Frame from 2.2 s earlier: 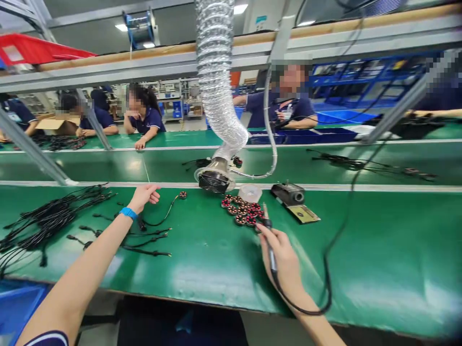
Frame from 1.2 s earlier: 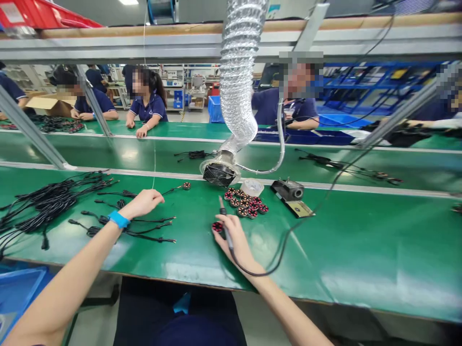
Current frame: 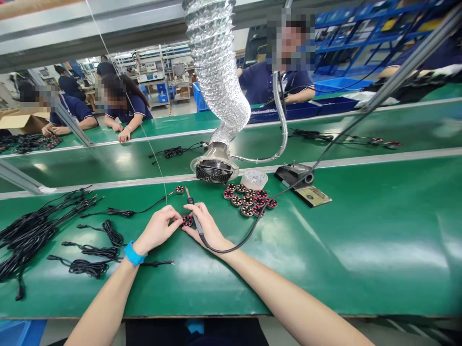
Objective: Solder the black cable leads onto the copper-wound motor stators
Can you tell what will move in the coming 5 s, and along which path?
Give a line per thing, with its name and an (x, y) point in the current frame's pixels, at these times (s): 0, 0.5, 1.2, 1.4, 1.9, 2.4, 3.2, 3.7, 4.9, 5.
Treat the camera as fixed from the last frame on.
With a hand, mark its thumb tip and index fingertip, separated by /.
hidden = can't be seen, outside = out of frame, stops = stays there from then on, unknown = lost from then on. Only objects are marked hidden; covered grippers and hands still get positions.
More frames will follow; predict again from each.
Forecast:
soldering iron: (197, 223) (195, 222) (186, 223) (187, 222) (187, 219) (191, 220) (195, 222) (196, 222) stops
left hand: (183, 218)/(183, 224) (183, 214)/(181, 220) (180, 220)/(179, 223) (180, 217)/(178, 222) (183, 216)/(182, 218) (185, 214)/(184, 219) (185, 222)/(181, 227) (181, 226)/(180, 229) (168, 217)/(168, 221) (166, 230)/(163, 232)
right hand: (185, 228)/(184, 207) (187, 227)/(183, 209) (187, 225)/(173, 213) (189, 226)/(173, 212) (188, 226)/(175, 212) (187, 226)/(179, 211) (186, 225)/(183, 208) stops

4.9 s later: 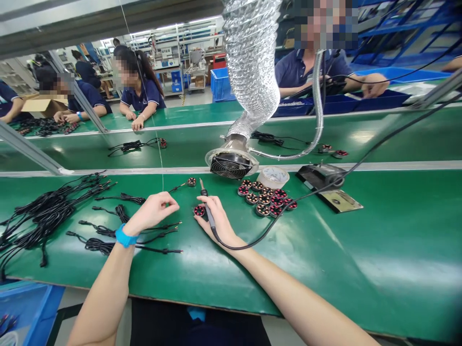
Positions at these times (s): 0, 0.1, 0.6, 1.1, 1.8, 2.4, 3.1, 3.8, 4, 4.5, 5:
soldering iron: (209, 213) (209, 213) (209, 209) (213, 209) (214, 211) (208, 215) (210, 212) (228, 209) (226, 209) (225, 210) (229, 210)
bundled black cable: (123, 213) (121, 214) (132, 216) (131, 219) (133, 219) stops
left hand: (180, 208)/(179, 212) (177, 220)/(174, 222) (190, 212)/(189, 213) (194, 212)/(195, 214) (194, 209)/(194, 214) (198, 218)/(194, 223) (194, 214)/(191, 218) (192, 209)/(189, 214) stops
right hand: (198, 216)/(196, 199) (198, 215)/(197, 198) (199, 215)/(195, 197) (199, 210)/(201, 197) (196, 211)/(201, 197) (198, 215)/(192, 201) (199, 211)/(195, 200) (214, 204)/(207, 207) stops

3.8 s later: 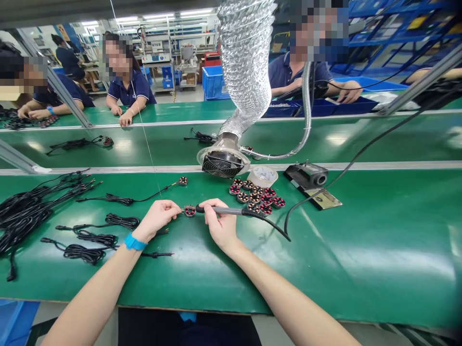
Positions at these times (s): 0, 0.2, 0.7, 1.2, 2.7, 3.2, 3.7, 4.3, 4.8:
soldering iron: (220, 210) (218, 210) (217, 211) (221, 210) (193, 214) (194, 215) (196, 216) (225, 211) (222, 214)
right hand: (205, 204)/(199, 208) (204, 205)/(198, 208) (202, 205)/(196, 210) (205, 204)/(199, 208) (185, 217)/(179, 201) unknown

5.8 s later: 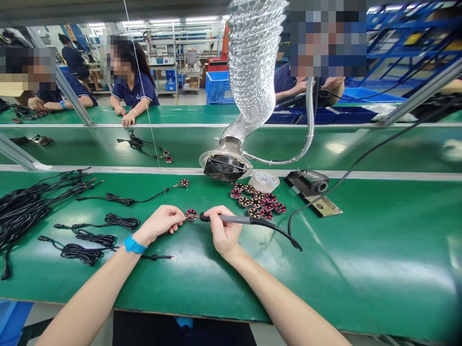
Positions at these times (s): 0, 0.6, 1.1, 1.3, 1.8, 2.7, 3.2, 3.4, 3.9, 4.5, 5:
soldering iron: (227, 219) (217, 214) (199, 221) (199, 221) (198, 224) (200, 217) (202, 218) (202, 217) (215, 217) (223, 222) (224, 223)
right hand: (211, 212)/(204, 217) (205, 205)/(199, 204) (191, 214)/(183, 205) (191, 214)/(184, 206) (191, 218)/(184, 209) (193, 218)/(187, 205) (194, 221)/(190, 203) (194, 220)/(190, 202) (201, 210)/(199, 201) (207, 214)/(203, 221) (209, 213)/(205, 219)

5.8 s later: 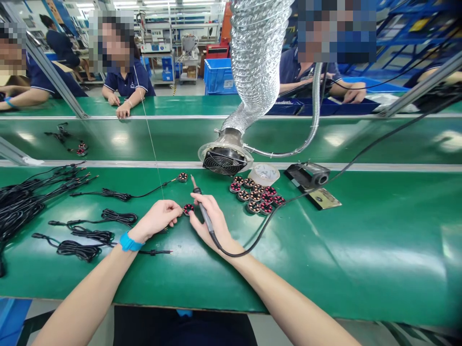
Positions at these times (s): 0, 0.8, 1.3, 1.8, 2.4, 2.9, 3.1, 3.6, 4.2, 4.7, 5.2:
soldering iron: (204, 211) (204, 207) (203, 207) (203, 208) (202, 209) (236, 210) (241, 208) (235, 213) (235, 207) (227, 213) (224, 214)
black cable with attached stator: (116, 194) (116, 194) (116, 194) (116, 194) (116, 194) (116, 194) (116, 194) (115, 192) (155, 173) (147, 166) (153, 128)
copper-wound motor stator: (188, 210) (194, 207) (193, 208) (193, 209) (194, 210) (195, 211) (193, 193) (187, 160) (195, 144) (189, 144) (179, 145)
bundled black cable: (118, 216) (117, 219) (118, 219) (118, 219) (117, 219) (119, 220) (118, 220) (135, 201) (150, 184) (142, 172) (143, 135)
left hand: (185, 210)/(181, 216) (187, 209)/(179, 213) (190, 209)/(181, 215) (186, 206)/(180, 211) (170, 188)/(173, 196) (195, 218)/(194, 204) (192, 201)/(190, 191) (185, 167)/(184, 160) (184, 151)/(177, 147) (139, 177)/(137, 171) (152, 147)/(147, 141)
right hand: (193, 211)/(189, 196) (192, 211)/(191, 193) (192, 212)/(191, 194) (192, 213)/(190, 194) (187, 213)/(190, 192) (224, 197)/(226, 187) (227, 196)/(230, 185) (224, 198)/(226, 186) (225, 197)/(227, 184) (216, 201)/(216, 189) (214, 203)/(211, 190)

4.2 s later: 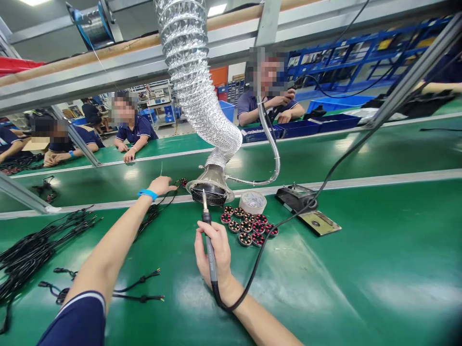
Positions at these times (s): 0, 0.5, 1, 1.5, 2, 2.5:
soldering iron: (209, 244) (201, 250) (201, 251) (193, 252) (234, 255) (232, 257)
black cable with attached stator: (150, 211) (142, 206) (147, 173) (121, 186) stops
copper-wound motor stator: (183, 183) (174, 185) (168, 186) (143, 200) stops
bundled black cable: (144, 223) (138, 212) (139, 180) (112, 193) stops
bundled black cable: (79, 278) (79, 278) (79, 278) (60, 294) (72, 318) (61, 326)
left hand: (177, 188)/(172, 184) (137, 216)/(136, 210) (149, 187)/(146, 182) (135, 295)/(137, 282) (147, 299)/(149, 304) (164, 261)/(164, 273)
right hand: (202, 233)/(198, 223) (194, 239)/(188, 228) (194, 240)/(187, 229) (187, 243)/(179, 232) (224, 241)/(217, 229) (230, 256)/(217, 238)

